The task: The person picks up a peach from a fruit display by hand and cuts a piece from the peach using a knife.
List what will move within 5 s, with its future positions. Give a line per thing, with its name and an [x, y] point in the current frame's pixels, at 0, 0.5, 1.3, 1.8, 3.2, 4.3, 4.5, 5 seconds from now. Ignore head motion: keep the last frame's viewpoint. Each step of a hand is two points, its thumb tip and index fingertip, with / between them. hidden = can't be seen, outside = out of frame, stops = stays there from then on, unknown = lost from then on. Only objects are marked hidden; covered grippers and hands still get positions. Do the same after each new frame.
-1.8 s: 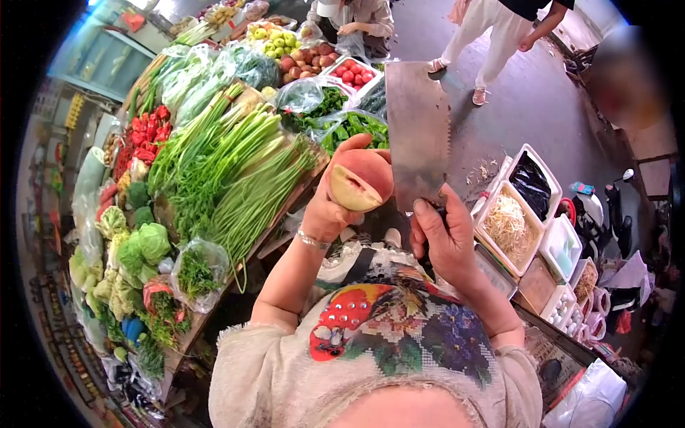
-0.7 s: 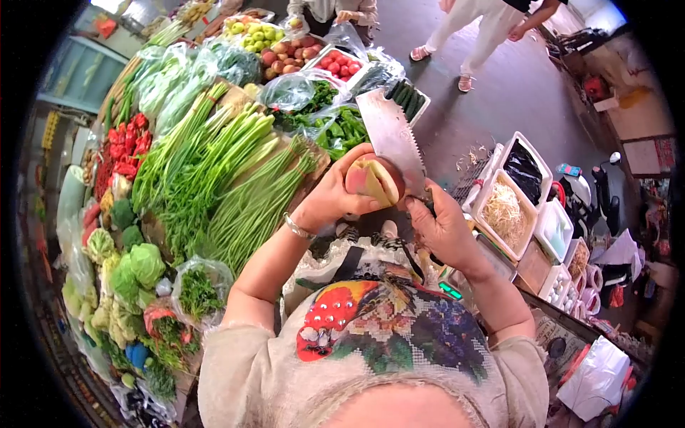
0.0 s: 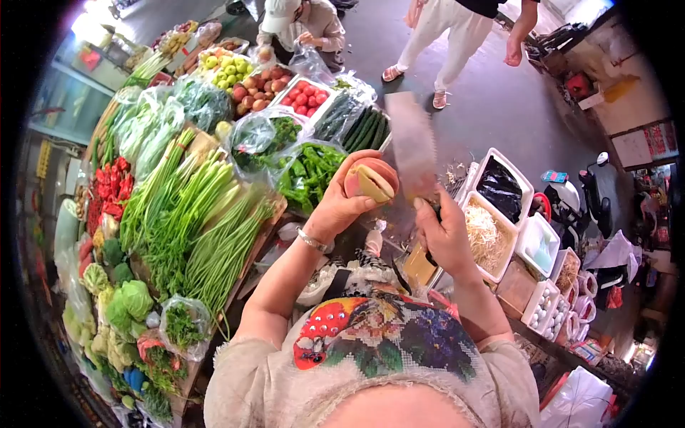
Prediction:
peach: [371, 182] [437, 112] [462, 77] [461, 80] [487, 79] [525, 80] [520, 76] [489, 95]
cleaver with serrated back and black handle: [413, 152] [467, 198] [459, 194] [454, 198] [458, 198] [473, 195] [476, 194] [491, 173]
left hand: [376, 203]/[377, 152] [445, 130]/[434, 89] [471, 92]/[461, 61] [470, 92]/[459, 63] [505, 86]/[485, 72] [544, 87]/[523, 76] [537, 86]/[521, 73] [497, 110]/[487, 78]
right hand: [418, 205]/[419, 190] [465, 225]/[463, 223] [459, 223]/[458, 222] [454, 226]/[455, 221] [458, 225]/[456, 224] [468, 222]/[467, 223] [471, 221]/[469, 221] [484, 201]/[482, 200]

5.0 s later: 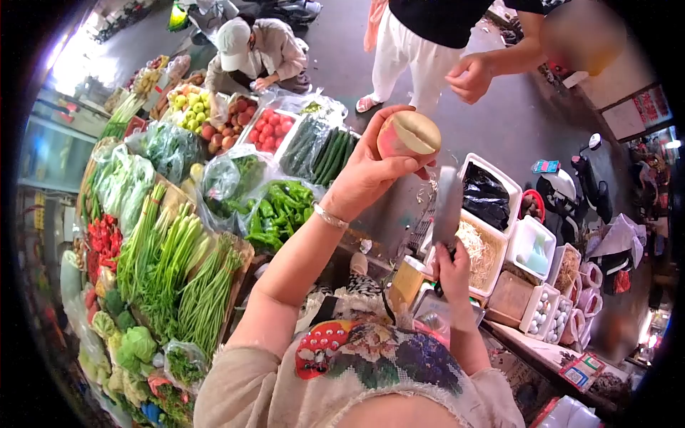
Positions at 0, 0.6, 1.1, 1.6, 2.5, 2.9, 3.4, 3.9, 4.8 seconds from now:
peach: [409, 139] [313, 210] [265, 247] [237, 279] [193, 305] [177, 314] [177, 308] [180, 304] [199, 222]
cleaver with serrated back and black handle: [447, 210] [377, 191] [274, 258] [245, 293] [189, 303] [170, 308] [157, 287] [177, 292] [202, 181]
left hand: [417, 163]/[411, 110] [314, 239]/[319, 174] [275, 274]/[266, 217] [250, 306]/[239, 258] [211, 324]/[188, 282] [194, 334]/[168, 290] [185, 324]/[175, 289] [189, 320]/[179, 287] [206, 229]/[201, 206]
right hand: [439, 244]/[439, 241] [377, 240]/[377, 235] [322, 282]/[307, 267] [292, 314]/[275, 302] [227, 327]/[216, 321] [204, 337]/[197, 330] [183, 319]/[170, 297] [188, 319]/[174, 296] [210, 198]/[213, 202]

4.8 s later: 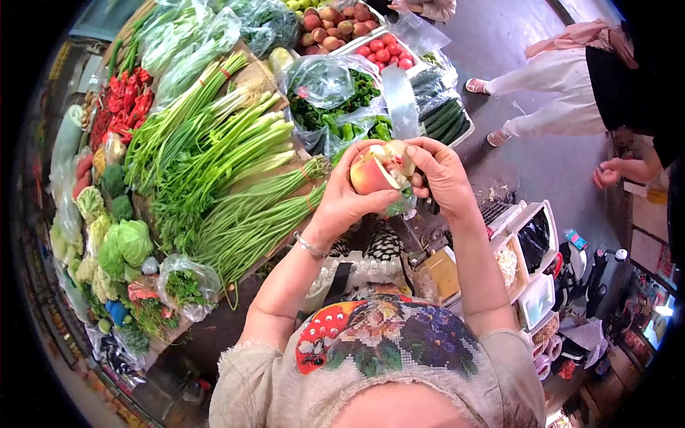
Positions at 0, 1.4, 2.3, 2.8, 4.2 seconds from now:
peach: [377, 171] [373, 143] [418, 131] [425, 133] [312, 262]
cleaver with serrated back and black handle: [402, 112] [431, 83] [558, 148] [574, 154] [301, 294]
peach slice: [401, 158] [433, 101] [575, 119] [593, 129] hidden
left hand: [400, 196]/[382, 144] [369, 117]/[378, 116] [385, 98]/[423, 107] [407, 122]/[424, 106] [322, 293]/[323, 202]
right hand: [411, 148]/[400, 148] [444, 110]/[440, 101] [573, 128]/[569, 125] [590, 134]/[584, 130] [384, 294]/[360, 281]

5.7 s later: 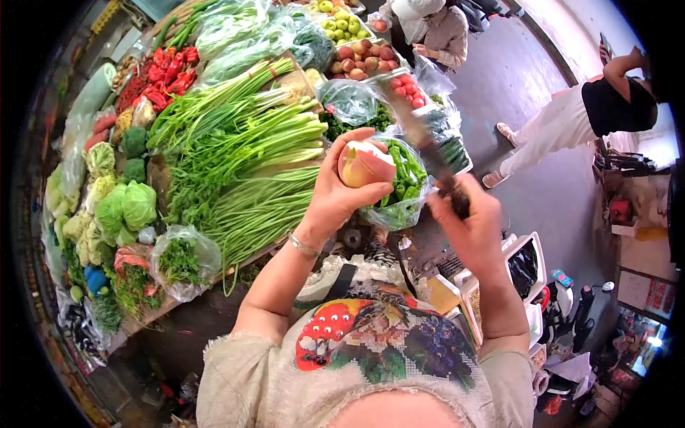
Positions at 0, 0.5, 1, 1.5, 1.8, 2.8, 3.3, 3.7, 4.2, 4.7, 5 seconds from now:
peach: [366, 166] [384, 177] [390, 176] [403, 172] [407, 158] [366, 158] [337, 160] [334, 164] [328, 170] [328, 173] [333, 172]
cleaver with serrated back and black handle: [417, 134] [431, 117] [425, 163] [440, 104] [458, 111] [502, 125] [581, 182] [574, 191] [553, 186] [536, 164] [536, 165]
peach slice: hidden hidden hidden [425, 164] [434, 156] [464, 161] hidden hidden hidden hidden [535, 224]
left hand: [393, 194]/[377, 134] [406, 200]/[392, 148] [411, 199]/[399, 154] [423, 193]/[415, 149] [424, 180]/[413, 137] [372, 168]/[364, 136] [342, 165]/[330, 143] [337, 170]/[330, 146] [331, 178]/[323, 153] stops
right hand: [434, 199]/[439, 188] [405, 195]/[416, 179] [414, 186]/[419, 171] [431, 166]/[430, 160] [446, 153]/[442, 150] [474, 165]/[461, 168] [540, 246]/[533, 239] [538, 255]/[533, 255] [530, 252]/[527, 249] [545, 191]/[523, 215] [525, 224]/[519, 223]

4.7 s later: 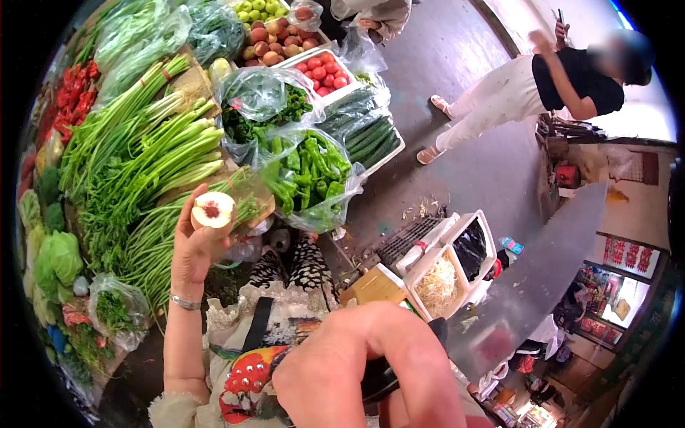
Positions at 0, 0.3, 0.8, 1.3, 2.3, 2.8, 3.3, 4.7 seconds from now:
peach: [212, 213] [217, 211] [195, 205] [178, 203] [172, 197] [170, 194] [167, 191] [142, 226]
cleaver with serrated back and black handle: [524, 294] [518, 259] [425, 187] [369, 190] [359, 217] [357, 226] [362, 227] [329, 233]
peach slice: hidden [491, 394] [374, 232] [334, 241] [317, 257] [315, 265] [319, 266] [280, 266]
left hand: [214, 226]/[206, 186] [217, 224]/[211, 184] [206, 218]/[200, 179] [201, 220]/[190, 173] [168, 205]/[158, 186] [201, 190]/[188, 166] [179, 189]/[164, 178] [273, 283]/[270, 264]
right hand: [526, 371]/outside [476, 377]/[461, 404] [378, 243]/[368, 218] [342, 246]/[331, 232] [325, 263]/[320, 255] [321, 271]/[322, 263] [326, 273]/[325, 263] [285, 268]/[282, 265]

